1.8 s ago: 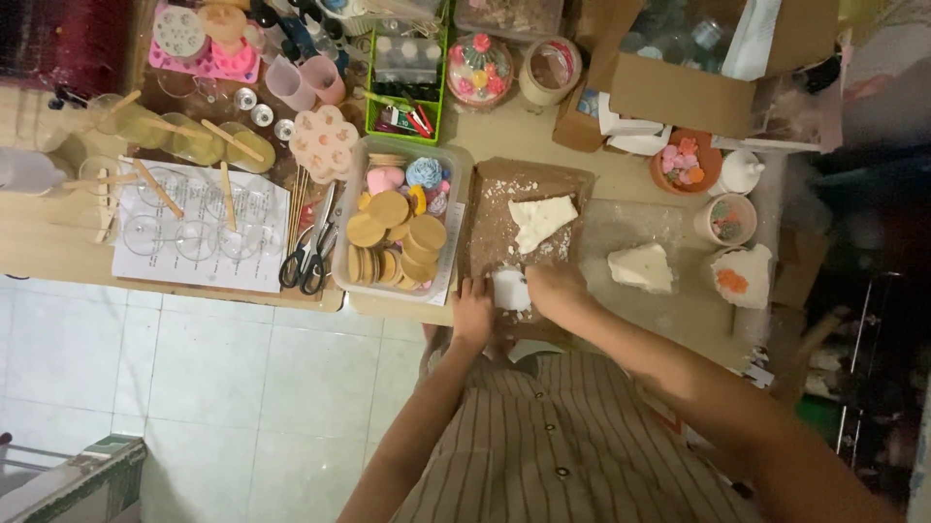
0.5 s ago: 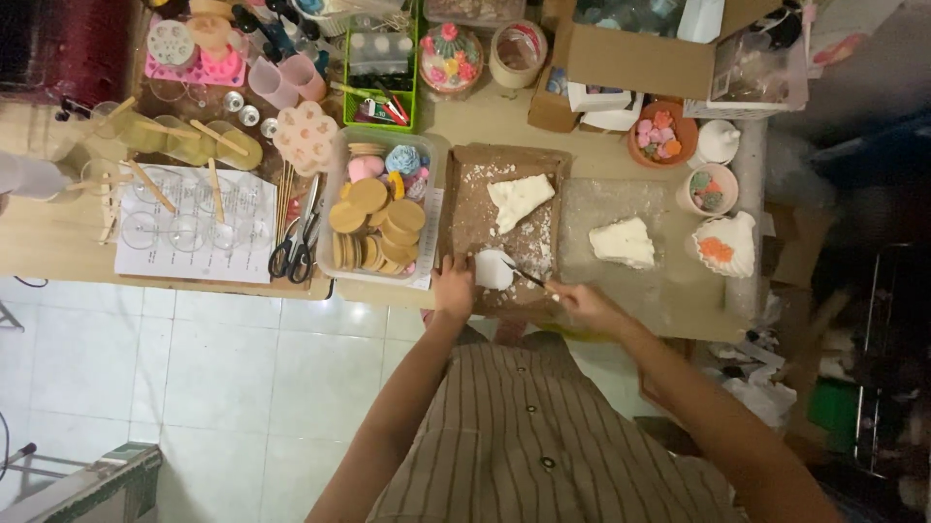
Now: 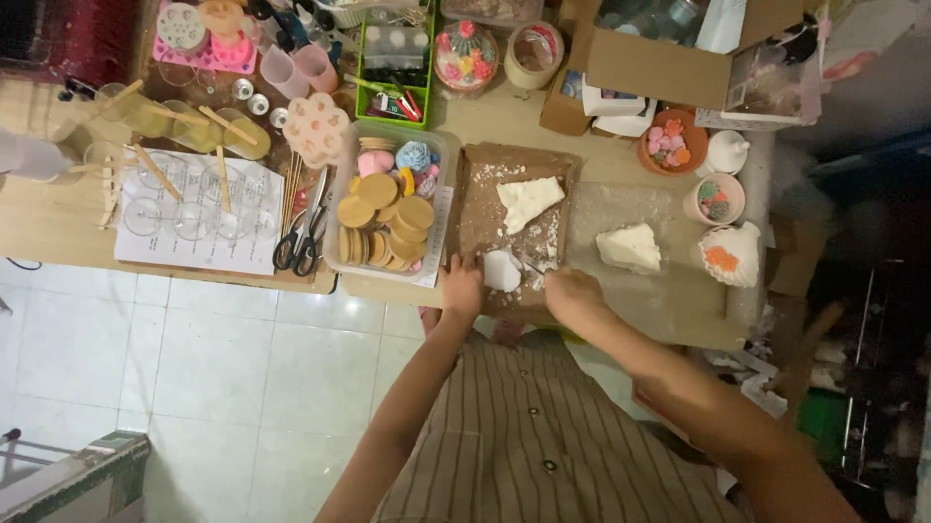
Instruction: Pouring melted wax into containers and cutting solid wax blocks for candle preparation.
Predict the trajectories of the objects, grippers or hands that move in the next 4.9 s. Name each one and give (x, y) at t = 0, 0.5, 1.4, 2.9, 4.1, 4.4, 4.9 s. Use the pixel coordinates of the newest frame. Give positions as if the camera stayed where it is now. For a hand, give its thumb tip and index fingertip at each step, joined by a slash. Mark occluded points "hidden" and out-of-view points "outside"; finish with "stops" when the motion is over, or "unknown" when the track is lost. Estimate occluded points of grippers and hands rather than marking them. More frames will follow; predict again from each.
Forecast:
small kitchen knife: (537, 272) (529, 270) (521, 270) (510, 266) (538, 273) (526, 270) (510, 261)
right hand: (558, 292)/(559, 298) (554, 281)/(555, 286) (537, 278)/(539, 280) (516, 291)/(519, 290) (563, 296)/(560, 293) (547, 294)/(547, 295) (523, 283)/(525, 290)

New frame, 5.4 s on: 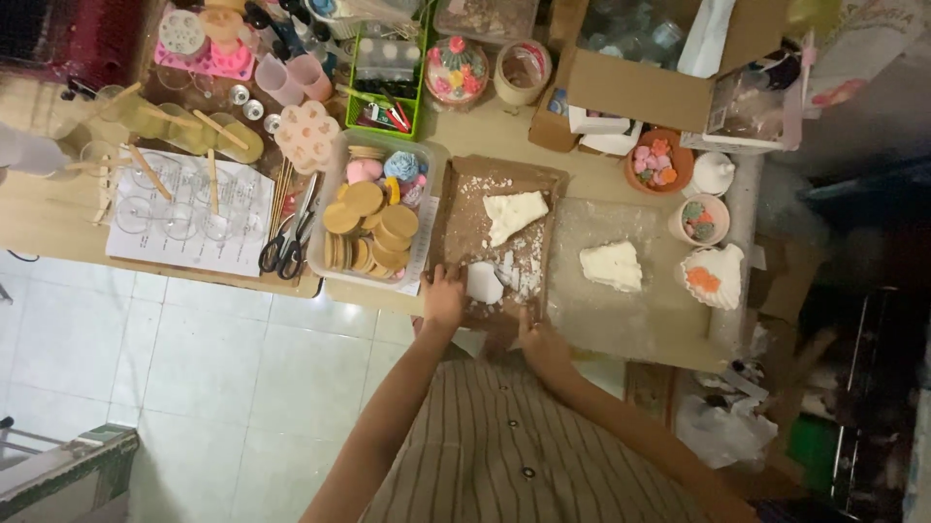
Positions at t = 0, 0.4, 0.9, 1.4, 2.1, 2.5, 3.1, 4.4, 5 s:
small kitchen knife: (514, 295) (519, 285) (508, 284) (506, 283) (503, 283) (511, 277) (500, 279) (504, 284) (481, 261)
right hand: (527, 329)/(525, 304) (536, 310)/(530, 294) (530, 304)/(530, 304) (495, 273)/(501, 275) (518, 300)/(516, 287) (538, 305)/(539, 307) (519, 298)/(521, 304) (527, 308)/(525, 296) (493, 278)/(500, 291)

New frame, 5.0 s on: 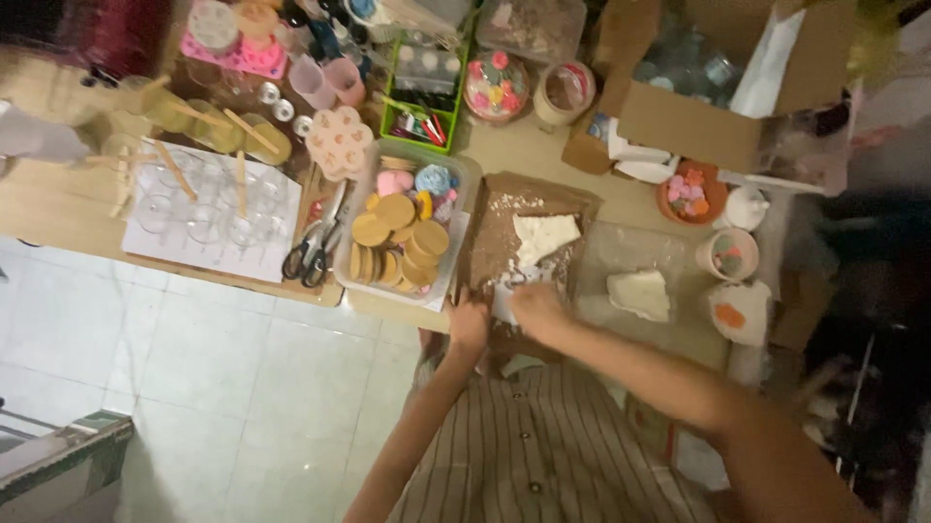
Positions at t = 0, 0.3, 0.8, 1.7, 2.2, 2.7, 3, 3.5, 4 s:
small kitchen knife: (509, 286) (530, 296) (527, 299) (531, 314) (549, 307) (522, 309) (503, 300) (522, 312) (537, 313)
right hand: (520, 304)/(527, 318) (553, 313)/(556, 328) (547, 307)/(553, 317) (565, 348)/(547, 323) (568, 333)/(556, 317) (544, 333)/(544, 325) (517, 328)/(519, 329) (542, 347)/(541, 339) (562, 332)/(549, 311)

